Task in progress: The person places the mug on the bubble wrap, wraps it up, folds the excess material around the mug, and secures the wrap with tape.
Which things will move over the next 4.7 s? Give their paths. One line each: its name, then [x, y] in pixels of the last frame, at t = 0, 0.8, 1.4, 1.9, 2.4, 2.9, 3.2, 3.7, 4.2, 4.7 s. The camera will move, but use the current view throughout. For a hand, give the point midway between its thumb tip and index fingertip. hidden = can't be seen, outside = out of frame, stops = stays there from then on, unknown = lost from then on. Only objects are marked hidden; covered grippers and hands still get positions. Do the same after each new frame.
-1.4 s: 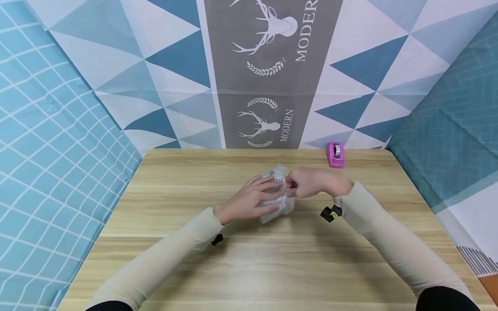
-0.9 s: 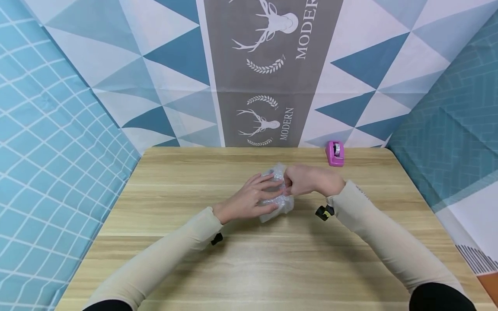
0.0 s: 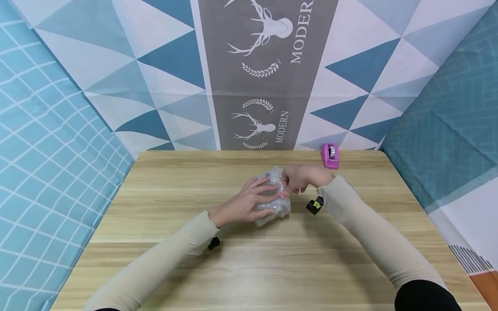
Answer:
right hand: [282, 194] [281, 195] [282, 194] [279, 194] [279, 178] [274, 191] [282, 196] [292, 198] [286, 188] [285, 186]

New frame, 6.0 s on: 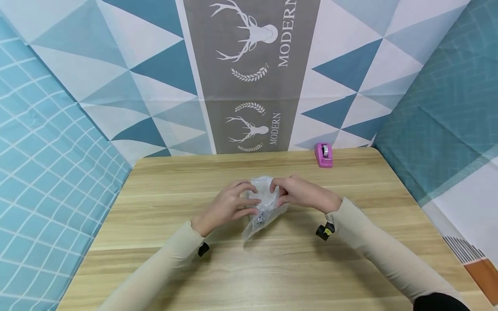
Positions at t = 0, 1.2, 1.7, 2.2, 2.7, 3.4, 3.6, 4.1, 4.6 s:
left hand: [255, 210] [262, 207] stops
right hand: [271, 201] [268, 206] [268, 207] [268, 198] [300, 176] [324, 160] [326, 160] [325, 158] [322, 161]

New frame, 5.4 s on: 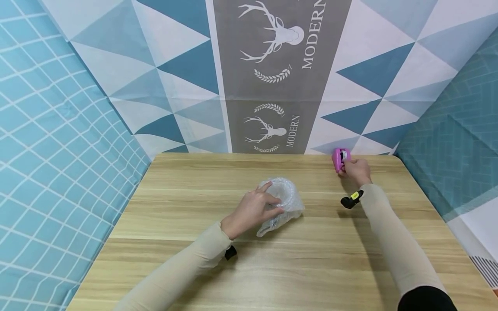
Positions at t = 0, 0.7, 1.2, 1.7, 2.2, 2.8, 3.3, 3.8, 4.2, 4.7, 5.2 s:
right hand: [343, 164] [344, 161] [344, 163] [344, 164] [346, 163] [348, 164] [346, 166] [347, 170] [343, 171] stops

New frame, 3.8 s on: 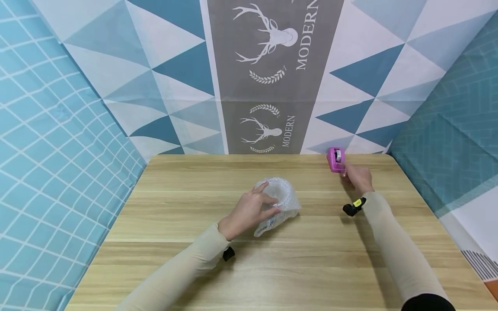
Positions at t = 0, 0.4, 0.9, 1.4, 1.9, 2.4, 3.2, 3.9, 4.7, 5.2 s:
right hand: [342, 169] [338, 170] [339, 173] [340, 173] [342, 176] [320, 185] [281, 203] [269, 207] [267, 205] [272, 207]

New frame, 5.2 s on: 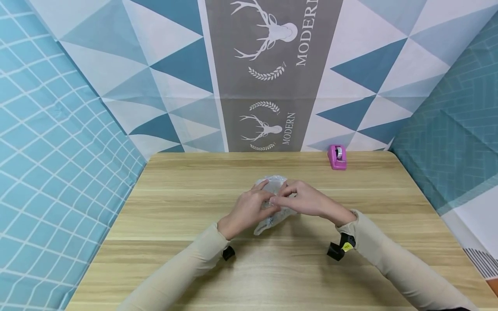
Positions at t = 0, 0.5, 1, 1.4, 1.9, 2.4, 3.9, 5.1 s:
right hand: [271, 206] [274, 207] [278, 205] [280, 205] [281, 206] [283, 202] [270, 208] [273, 205]

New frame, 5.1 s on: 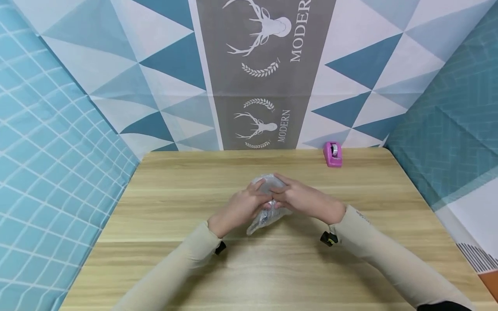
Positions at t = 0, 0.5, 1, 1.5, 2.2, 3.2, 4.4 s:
mug wrapped in bubble wrap: [269, 200] [268, 200] [270, 201] [272, 199] [272, 199] [267, 199] [255, 192]
left hand: [268, 207] [265, 207] [269, 205] [260, 201] [252, 216] [236, 200] [232, 190]
right hand: [268, 204] [273, 202] [270, 204] [280, 185] [283, 192] [286, 200] [267, 195]

